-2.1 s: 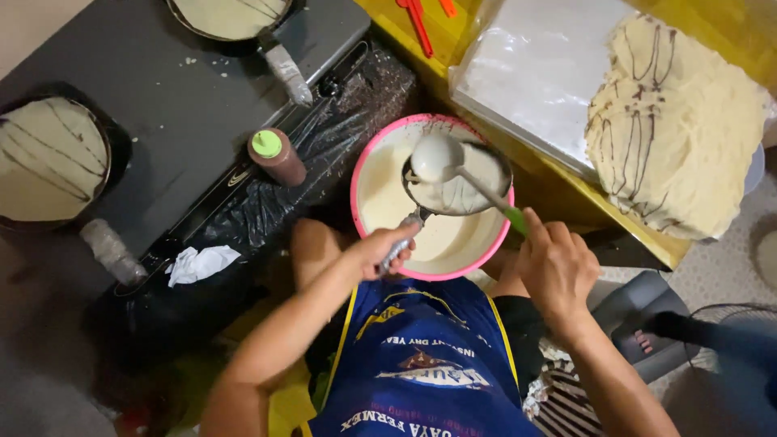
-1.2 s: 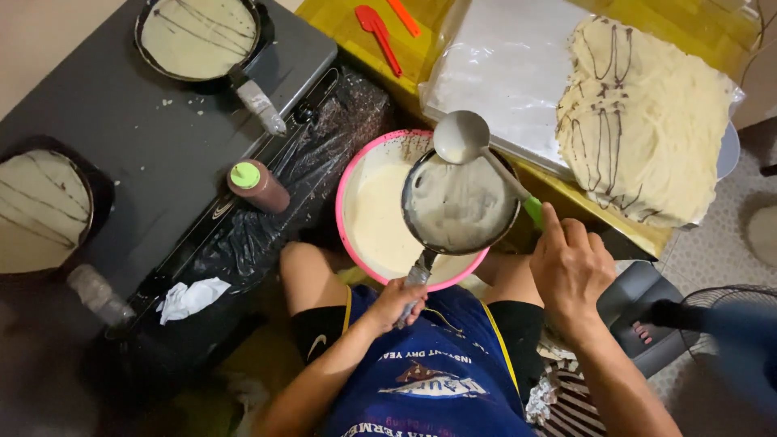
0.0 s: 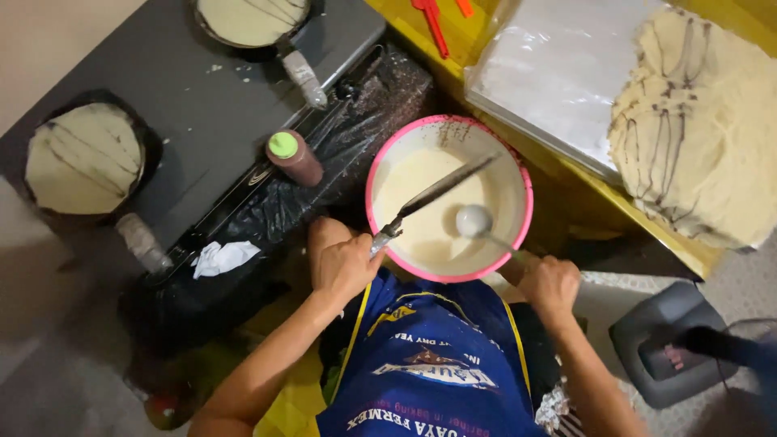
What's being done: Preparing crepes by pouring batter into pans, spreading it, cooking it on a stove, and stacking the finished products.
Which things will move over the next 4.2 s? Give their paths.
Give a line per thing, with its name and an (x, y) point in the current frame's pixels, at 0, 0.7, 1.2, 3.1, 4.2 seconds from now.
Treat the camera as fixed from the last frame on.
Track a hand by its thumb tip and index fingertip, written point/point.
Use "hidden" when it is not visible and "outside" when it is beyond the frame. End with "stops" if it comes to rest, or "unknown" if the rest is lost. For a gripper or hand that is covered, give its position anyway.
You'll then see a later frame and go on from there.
small black frying pan with wrapped handle: (447, 185) (427, 188) (398, 185) hidden (80, 167)
small black frying pan with wrapped handle: (85, 159) (85, 159) (77, 162) (721, 21) (277, 219)
ladle with green handle: (495, 239) hidden hidden (492, 261) (492, 261)
chocolate sauce squeeze bottle with green cap: (295, 158) (295, 158) (295, 158) (295, 158) (384, 172)
left hand: (383, 253)/(363, 254) (386, 260)/(374, 257) (332, 255)/(335, 248) unknown
right hand: (533, 271)/(535, 271) (478, 263)/(486, 242) (82, 239)/(99, 252) (702, 145)/(739, 110) (362, 184)/(376, 143)

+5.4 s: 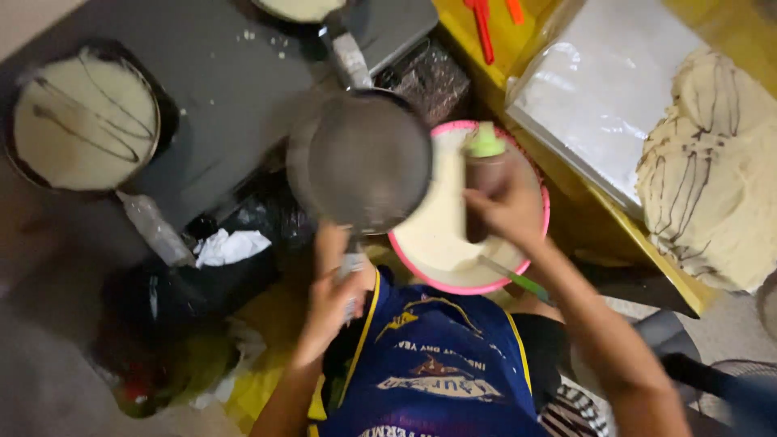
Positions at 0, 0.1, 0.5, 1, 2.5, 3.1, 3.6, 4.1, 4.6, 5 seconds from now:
small black frying pan with wrapped handle: (362, 160) (252, 151) (206, 190) (447, 208) (455, 171) (487, 217) (503, 216) (527, 224) (505, 221) (488, 200)
ladle with green handle: (504, 272) (504, 272) (504, 272) (504, 260) (522, 199) (528, 216) (552, 217) (545, 211) (560, 212) (506, 262)
chocolate sauce squeeze bottle with green cap: (484, 182) (402, 170) (358, 166) (303, 161) stops
left hand: (358, 279)/(361, 289) (308, 286)/(315, 293) (298, 327)/(295, 319) (404, 279)/(378, 292) (429, 261)/(426, 272) (448, 245)/(429, 258) (441, 281)/(427, 287) (452, 296)/(442, 300) (434, 281)/(421, 283) (408, 249)/(382, 248)
right hand: (468, 199)/(499, 163) (391, 191)/(410, 156) (345, 208)/(365, 160) (530, 283)/(528, 283) (591, 275)/(588, 247) (570, 282)/(579, 258) (588, 291)/(599, 268) (589, 286)/(594, 261) (596, 290)/(608, 266) (550, 298)/(546, 289)

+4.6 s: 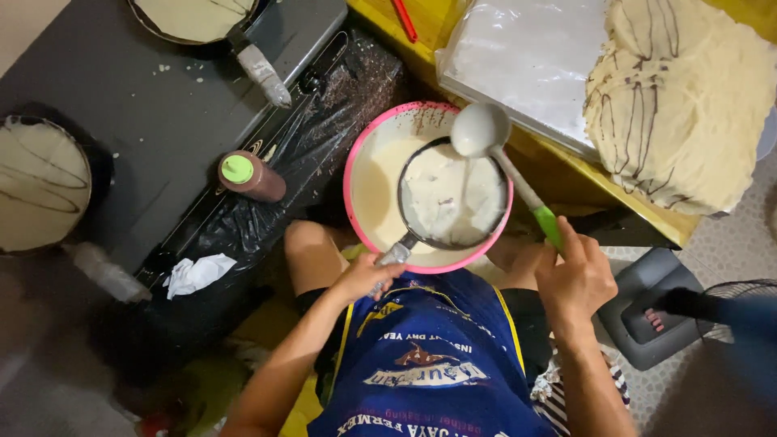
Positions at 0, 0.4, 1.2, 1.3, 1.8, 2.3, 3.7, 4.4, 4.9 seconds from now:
small black frying pan with wrapped handle: (454, 194) (428, 179) (363, 172) (370, 187) outside outside (174, 7) stops
small black frying pan with wrapped handle: (194, 13) (194, 13) (194, 13) (194, 13) outside (527, 75) (236, 118) (355, 203) (461, 209)
ladle with green handle: (512, 172) (481, 232) (479, 240) stops
chocolate sauce squeeze bottle with green cap: (253, 177) (253, 177) (253, 177) (253, 177) (253, 177) (253, 177) hidden (426, 202) (507, 233)
left hand: (401, 267)/(392, 272) (363, 243)/(338, 247) (366, 256)/(354, 264) (376, 260)/(369, 276) (272, 108)/(289, 127) (198, 70)/(240, 68) (307, 267)/(302, 248) (347, 292)/(336, 299) (424, 280)/(409, 288)
right hand: (556, 243)/(562, 218) (523, 259)/(518, 250) (424, 171)/(423, 152) (349, 119)/(345, 111) (308, 21)/(285, 22) (577, 186)/(549, 177) (335, 200)/(338, 211) (410, 226)/(435, 177) (503, 257)/(521, 223)

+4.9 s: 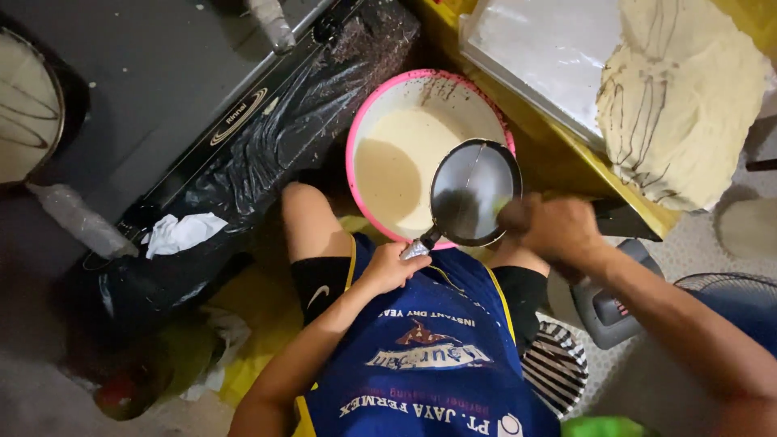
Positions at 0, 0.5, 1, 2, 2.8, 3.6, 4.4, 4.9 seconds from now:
small black frying pan with wrapped handle: (476, 192) (375, 119) (139, 154) (419, 148) (406, 128) (446, 172) (487, 168) (453, 166)
ladle with green handle: (490, 225) (490, 225) (490, 225) (508, 193) (478, 124) (477, 163) (524, 151) (535, 155)
chocolate sauce squeeze bottle with green cap: (524, 221) (496, 139) (264, 116) stops
left hand: (431, 261)/(413, 267) (359, 235)/(353, 243) (257, 300)/(253, 291) (370, 205)/(350, 209) (365, 198)/(372, 219) (410, 202)/(394, 215) (416, 240)/(404, 248) (391, 231)/(381, 238)
right hand: (515, 244)/(534, 212) (468, 144)/(501, 112) (292, 161)/(314, 98) (564, 233)/(562, 212) (545, 181)/(534, 153) (527, 217)/(534, 191) (566, 228)/(573, 201) (568, 224)/(580, 200)

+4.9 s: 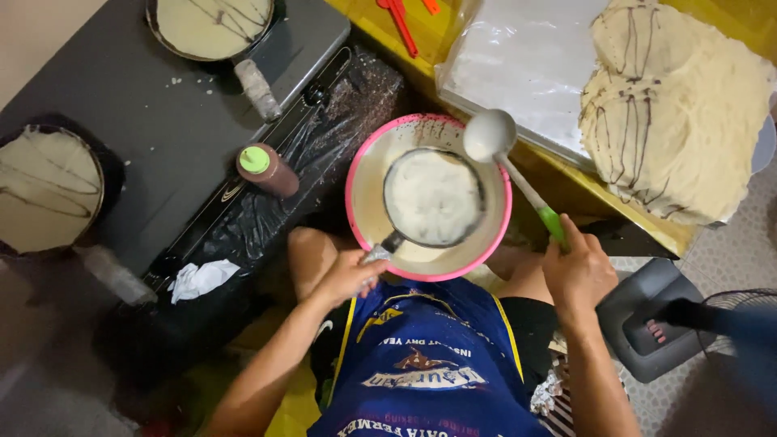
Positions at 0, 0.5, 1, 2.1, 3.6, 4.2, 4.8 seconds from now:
small black frying pan with wrapped handle: (44, 191) (44, 191) (44, 191) outside outside (204, 179) (325, 210)
small black frying pan with wrapped handle: (433, 198) (431, 200) (395, 193) (183, 120) (57, 193) stops
ladle with green handle: (520, 180) (466, 254) (491, 255) stops
chocolate sauce squeeze bottle with green cap: (268, 170) (268, 170) (268, 170) (268, 170) (268, 170) (268, 170) (400, 193)
left hand: (385, 263)/(379, 270) (352, 254)/(349, 258) (348, 260)/(338, 264) (219, 241)/(216, 238) unknown
right hand: (556, 241)/(563, 217) (475, 273)/(504, 287) (487, 237)/(498, 230) (74, 187)/(75, 197) (676, 113)/(701, 82) (325, 204)/(330, 203) (396, 218)/(410, 157)

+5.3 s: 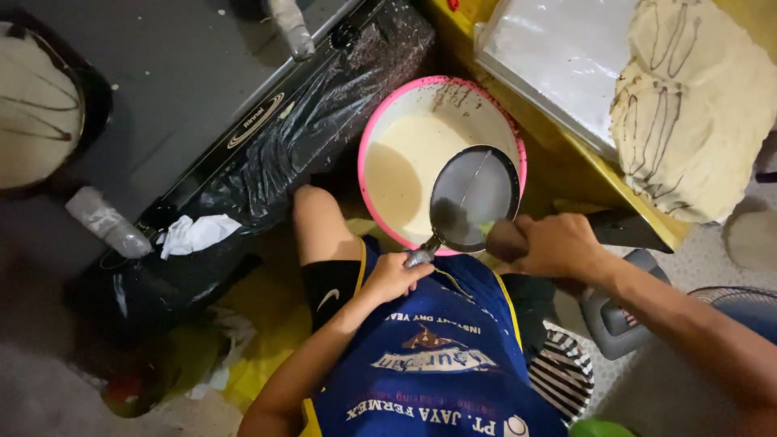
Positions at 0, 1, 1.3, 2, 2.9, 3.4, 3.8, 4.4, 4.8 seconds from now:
small black frying pan with wrapped handle: (475, 198) (36, 176) (309, 140) (420, 153) (411, 134) (464, 133) (460, 179) (479, 166) (425, 167)
ladle with green handle: (503, 234) (503, 234) (503, 234) (521, 199) (492, 138) (491, 179) (497, 175) (497, 189) (495, 216)
chocolate sauce squeeze bottle with green cap: (512, 243) (278, 112) (279, 115) (281, 122) stops
left hand: (432, 270)/(416, 280) (238, 291)/(237, 290) (323, 278)/(312, 276) (368, 214)/(344, 217) (371, 199)/(373, 223) (424, 211)/(423, 232) (419, 222)/(401, 237) (420, 237)/(409, 250) (364, 224)/(346, 224)
right hand: (521, 250)/(541, 236) (280, 148)/(291, 91) (427, 192)/(434, 175) (566, 230)/(564, 216) (543, 202)/(546, 168) (549, 243)/(548, 211) (533, 232)/(539, 210) (540, 250)/(547, 228) (525, 248)/(526, 239)

